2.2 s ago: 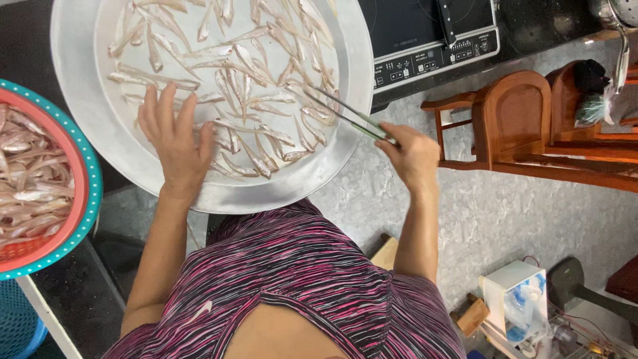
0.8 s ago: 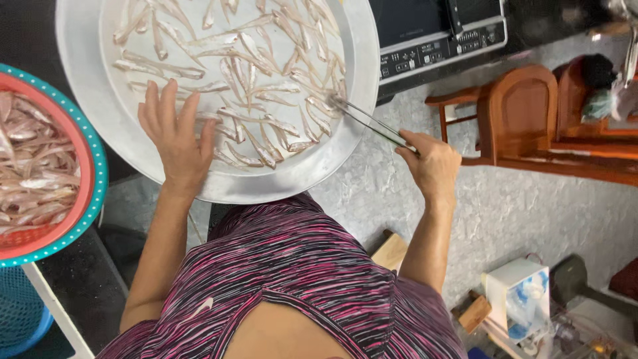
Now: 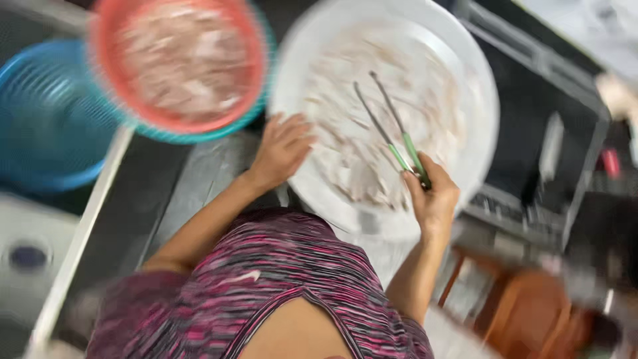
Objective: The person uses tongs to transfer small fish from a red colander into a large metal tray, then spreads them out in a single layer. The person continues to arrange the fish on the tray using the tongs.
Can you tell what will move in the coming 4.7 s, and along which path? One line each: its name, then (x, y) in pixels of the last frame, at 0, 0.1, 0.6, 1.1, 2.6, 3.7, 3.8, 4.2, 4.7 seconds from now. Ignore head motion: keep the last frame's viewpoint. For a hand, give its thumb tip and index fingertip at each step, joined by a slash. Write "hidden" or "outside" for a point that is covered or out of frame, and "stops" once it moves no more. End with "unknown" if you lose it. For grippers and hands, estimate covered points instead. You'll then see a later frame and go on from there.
metal tongs with green grips: (393, 130) (349, 115) (210, 60) (176, 62) (425, 22) (474, 44) (463, 51) (463, 20) (460, 43)
bunch of small pale fish: hidden hidden hidden (155, 64) (380, 8) (380, 14) stops
left hand: (306, 149)/(311, 137) (287, 149)/(289, 136) (162, 126)/(111, 100) (159, 127)/(111, 101) (270, 106)/(239, 66) (277, 107)/(250, 69) stops
right hand: (403, 172)/(420, 153) (365, 147)/(375, 125) (236, 68)/(252, 65) (205, 67)/(203, 57) (447, 46)/(456, 35) (492, 79)/(508, 60) (482, 83)/(496, 63) (483, 56)/(495, 36) (480, 74)/(494, 52)

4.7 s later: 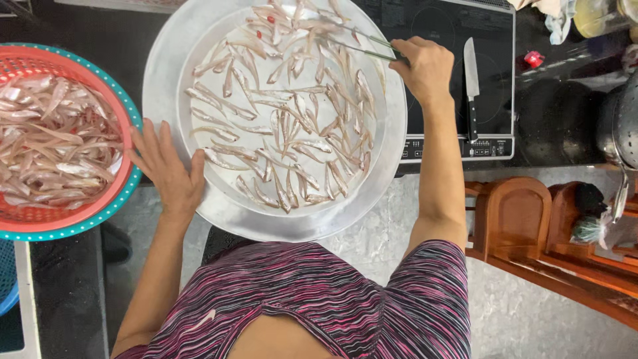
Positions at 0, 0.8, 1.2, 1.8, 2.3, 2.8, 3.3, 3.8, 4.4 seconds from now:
metal tongs with green grips: (362, 42) (319, 8) (315, 17) (322, 22) (328, 44) (326, 30) (330, 19) (294, 18) (270, 22)
right hand: (389, 65)/(394, 44) (348, 29)/(351, 7) (351, 37)/(352, 20) (352, 42)/(353, 24) (358, 64)/(361, 47) (355, 55)/(358, 35) (362, 43)/(366, 25) (329, 45)/(330, 23) (307, 42)/(308, 20)

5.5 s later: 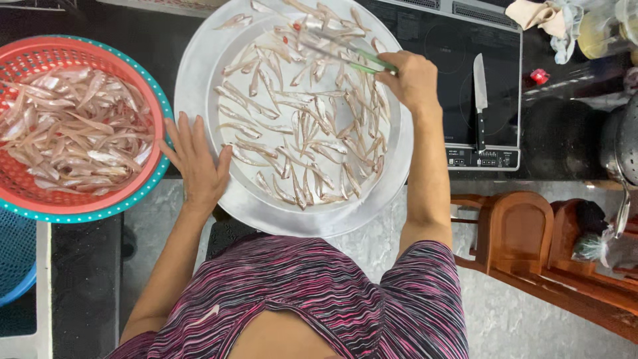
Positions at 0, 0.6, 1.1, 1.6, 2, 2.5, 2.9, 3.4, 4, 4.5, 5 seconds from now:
metal tongs with green grips: (346, 51) (346, 65) (332, 49) (287, 40) (363, 65) (346, 51) (344, 62) (334, 56) (368, 71) (366, 86) (363, 70)
right hand: (376, 76)/(380, 58) (374, 84)/(375, 68) (368, 74)/(369, 49) (325, 56)/(321, 34) (389, 87)/(394, 67) (375, 72)/(378, 57) (367, 76)/(370, 67) (363, 70)/(364, 56) (392, 86)/(395, 74) (397, 99)/(398, 81) (389, 85)/(391, 69)

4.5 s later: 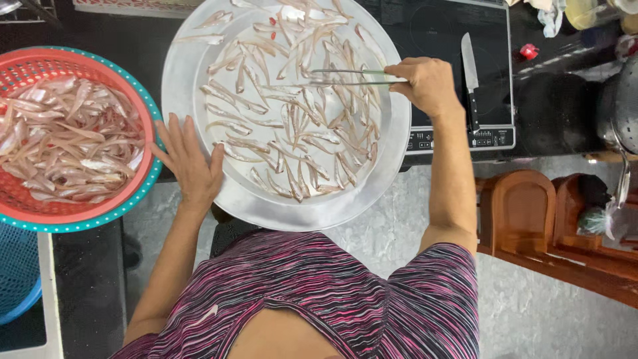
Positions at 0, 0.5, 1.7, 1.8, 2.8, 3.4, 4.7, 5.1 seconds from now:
metal tongs with green grips: (357, 77) (353, 61) (352, 38) (350, 38) (328, 78) (332, 72) (331, 77) (330, 71)
right hand: (389, 88)/(389, 70) (380, 75)/(381, 58) (384, 51)/(386, 35) (385, 48)/(386, 31) (361, 90)/(357, 74) (362, 83)/(361, 70) (362, 92)/(361, 77) (361, 90)/(361, 74)

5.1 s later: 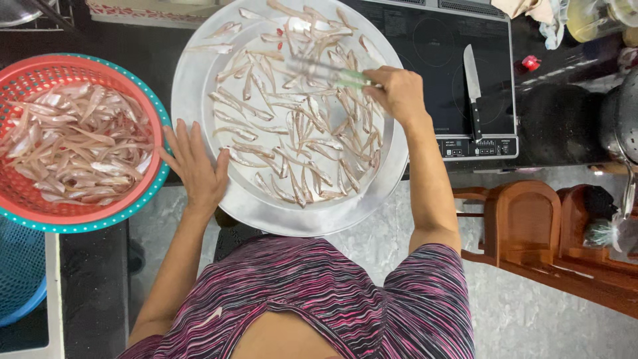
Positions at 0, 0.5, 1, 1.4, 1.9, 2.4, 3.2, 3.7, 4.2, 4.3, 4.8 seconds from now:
metal tongs with green grips: (333, 73) (333, 66) (331, 56) (348, 29) (344, 24) (347, 14) (336, 16) (325, 33) (335, 21) (326, 19) (311, 14)
right hand: (364, 90)/(364, 75) (363, 82)/(362, 69) (362, 75)/(362, 57) (374, 57)/(379, 40) (372, 47)/(376, 32) (383, 33)/(389, 19) (365, 31)/(366, 17) (354, 49)/(355, 34) (365, 44)/(370, 29) (358, 39)/(362, 24) (341, 30)/(341, 12)

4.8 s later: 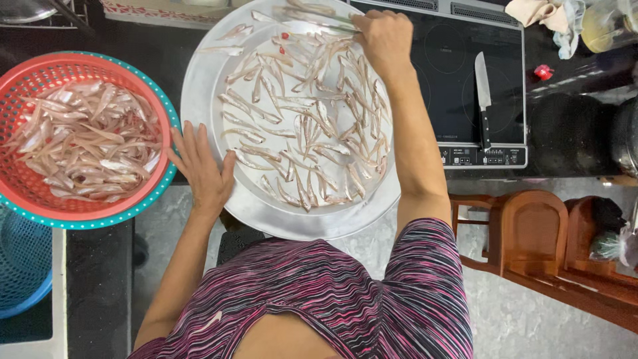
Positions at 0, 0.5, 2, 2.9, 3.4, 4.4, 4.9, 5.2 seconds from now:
metal tongs with green grips: (324, 20) (382, 42) (387, 70) (363, 85) (362, 80) (361, 83) (372, 71) (366, 78)
right hand: (353, 36)/(353, 20) (410, 62)/(415, 43) (414, 92)/(420, 76) (387, 101)/(388, 88) (387, 97)/(388, 87) (387, 102)/(389, 87) (394, 93)/(399, 79) (389, 100)/(393, 84)

